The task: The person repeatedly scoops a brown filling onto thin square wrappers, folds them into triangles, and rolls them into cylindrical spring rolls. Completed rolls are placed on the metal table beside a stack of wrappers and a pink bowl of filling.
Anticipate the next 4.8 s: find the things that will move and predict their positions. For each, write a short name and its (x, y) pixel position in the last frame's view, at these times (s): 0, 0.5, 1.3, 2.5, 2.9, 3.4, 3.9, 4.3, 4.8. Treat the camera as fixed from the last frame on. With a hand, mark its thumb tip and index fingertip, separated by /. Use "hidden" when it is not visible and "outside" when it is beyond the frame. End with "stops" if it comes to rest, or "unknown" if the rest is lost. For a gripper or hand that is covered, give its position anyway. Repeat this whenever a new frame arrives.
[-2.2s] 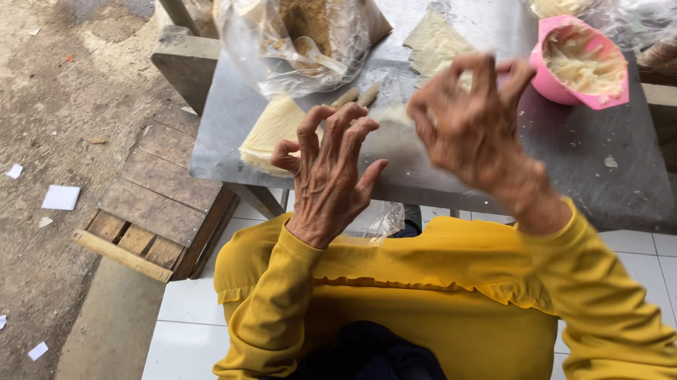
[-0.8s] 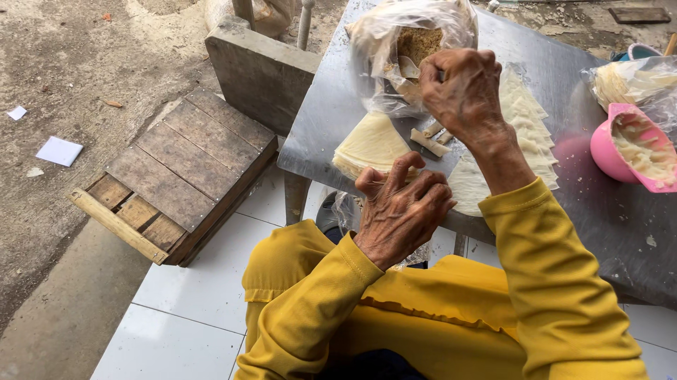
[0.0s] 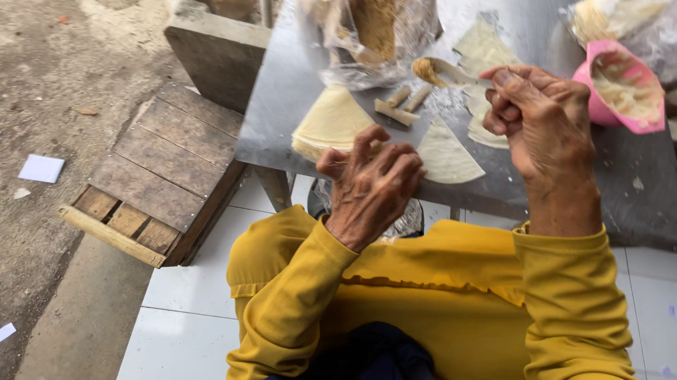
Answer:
white plastic spoon: (453, 75) (453, 154) (453, 147) (379, 53) stops
thin triangular spring roll wrapper: (446, 155) (446, 155) (446, 155) (446, 155) (447, 154) (451, 152) (455, 154) (456, 154) (458, 148)
left hand: (417, 172)/(416, 164) (398, 181)/(399, 164) (395, 175)/(396, 156) (397, 173)/(397, 169) (397, 169)/(395, 164) (411, 170)/(412, 160) (408, 180)/(410, 172) (402, 177)/(413, 171) (421, 178)/(414, 164)
right hand: (502, 77)/(490, 76) (492, 151)/(481, 149) (486, 153)/(489, 149) (460, 171)/(472, 164) (451, 170)/(459, 167) (438, 179)/(442, 165) (436, 184)/(439, 168) (430, 196)/(434, 171) (435, 170)/(440, 160)

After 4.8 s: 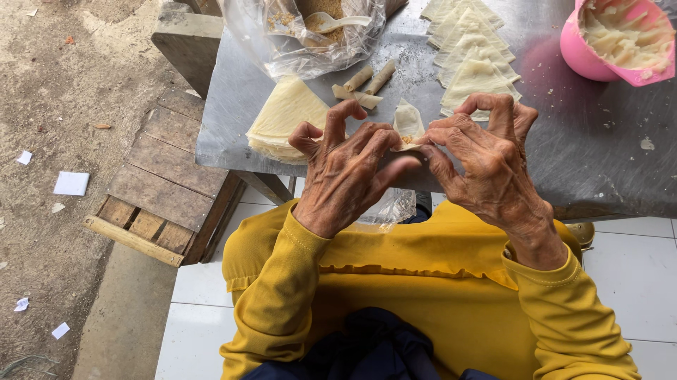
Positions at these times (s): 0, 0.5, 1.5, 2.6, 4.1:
left hand: (404, 164)/(393, 148) (389, 143)/(398, 131) (396, 148)/(399, 139) (397, 155)/(407, 133) (378, 144)/(408, 112)
right hand: (421, 152)/(425, 140) (422, 143)/(425, 134) (410, 151)/(419, 134) (415, 151)/(418, 139) (425, 132)/(428, 122)

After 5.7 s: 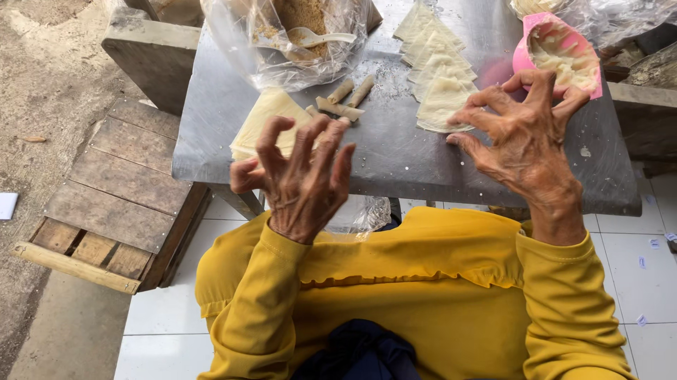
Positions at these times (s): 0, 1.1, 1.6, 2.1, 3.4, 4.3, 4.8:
white plastic spoon: (318, 38) (318, 38) (318, 38) (314, 39) (310, 3) (428, 131) (428, 134)
thin triangular spring roll wrapper: (446, 107) (439, 11) (394, 141) stops
left hand: (346, 146)/(340, 125) (421, 162)/(414, 93) (364, 176)/(367, 171) (371, 177)/(370, 166) (374, 175)/(372, 163) (363, 174)/(353, 152) (362, 169)/(358, 155)
right hand: (454, 144)/(458, 126) (466, 31)/(472, 38) (401, 174)/(406, 162) (342, 42)/(350, 29) outside (480, 124)/(473, 125) (473, 143)/(473, 138)

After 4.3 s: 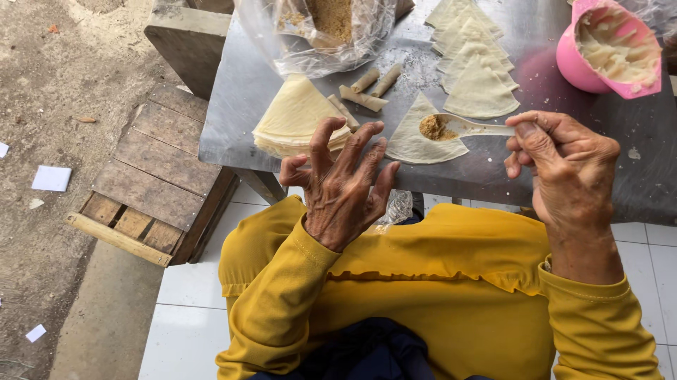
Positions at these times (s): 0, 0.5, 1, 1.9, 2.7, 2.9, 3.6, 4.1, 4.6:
white plastic spoon: (462, 128) (461, 132) (470, 59) (333, 33) stops
left hand: (390, 169)/(381, 146) (390, 164)/(386, 150) (389, 162)/(388, 147) (384, 159)/(384, 156) (402, 151)/(404, 140) (405, 156)/(405, 141) (395, 156)/(404, 148) (406, 158)/(410, 148) (405, 144)/(413, 134)
right hand: (520, 123)/(513, 123) (510, 143)/(511, 137) (530, 72)/(518, 69) (452, 152)/(467, 151) (428, 161)/(434, 144) (427, 164)/(435, 143) (419, 176)/(427, 152) (426, 154)/(429, 142) (424, 142)/(424, 134)

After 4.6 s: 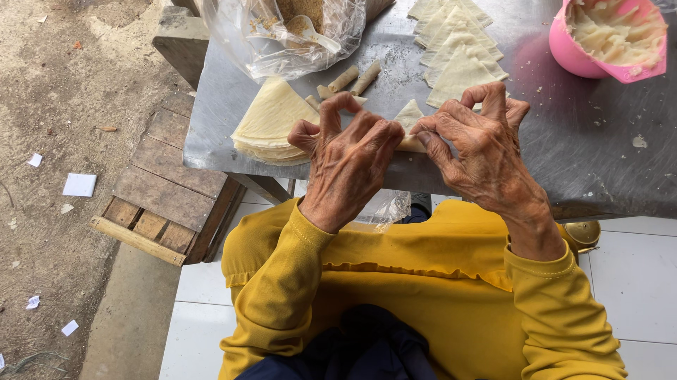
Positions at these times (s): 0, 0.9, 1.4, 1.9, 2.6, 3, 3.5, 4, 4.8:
thin triangular spring roll wrapper: (410, 128) (409, 125) (409, 123) (408, 122) (409, 127) (410, 122) (412, 121) (400, 108) (397, 78)
left hand: (393, 143)/(400, 132) (394, 148)/(398, 138) (381, 149)/(395, 138) (401, 147)/(400, 137) (400, 153)/(402, 131) (397, 144)/(405, 135) (386, 144)/(406, 128) (340, 108)/(361, 63) (322, 98)/(304, 72)
right hand: (414, 140)/(415, 131) (412, 148)/(416, 133) (408, 144)/(412, 131) (413, 139)/(412, 126) (411, 143)/(424, 136) (416, 133)/(425, 132) (424, 129)/(425, 116) (423, 128)/(419, 107) (424, 83)/(425, 77)

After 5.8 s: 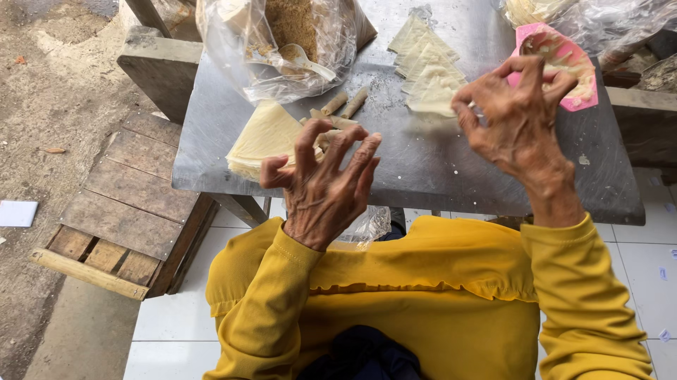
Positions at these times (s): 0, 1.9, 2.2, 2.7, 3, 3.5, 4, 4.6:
white plastic spoon: (305, 63) (305, 63) (305, 63) (305, 63) (307, 58) (308, 32) (328, 27) (432, 138)
thin triangular spring roll wrapper: (437, 97) (459, 28) (400, 143) stops
left hand: (373, 158)/(376, 137) (414, 144)/(418, 109) (380, 179)/(385, 158) (388, 178)/(392, 158) (398, 177)/(397, 156) (398, 181)/(397, 162) (393, 169)/(380, 144) (377, 175)/(369, 155)
right hand: (460, 110)/(468, 107) (443, 51)/(456, 58) (407, 167)/(411, 159) (354, 55)/(355, 53) (332, 64)/(336, 59) (338, 15)/(339, 32) (376, 16)/(367, 18) (477, 131)/(468, 135)

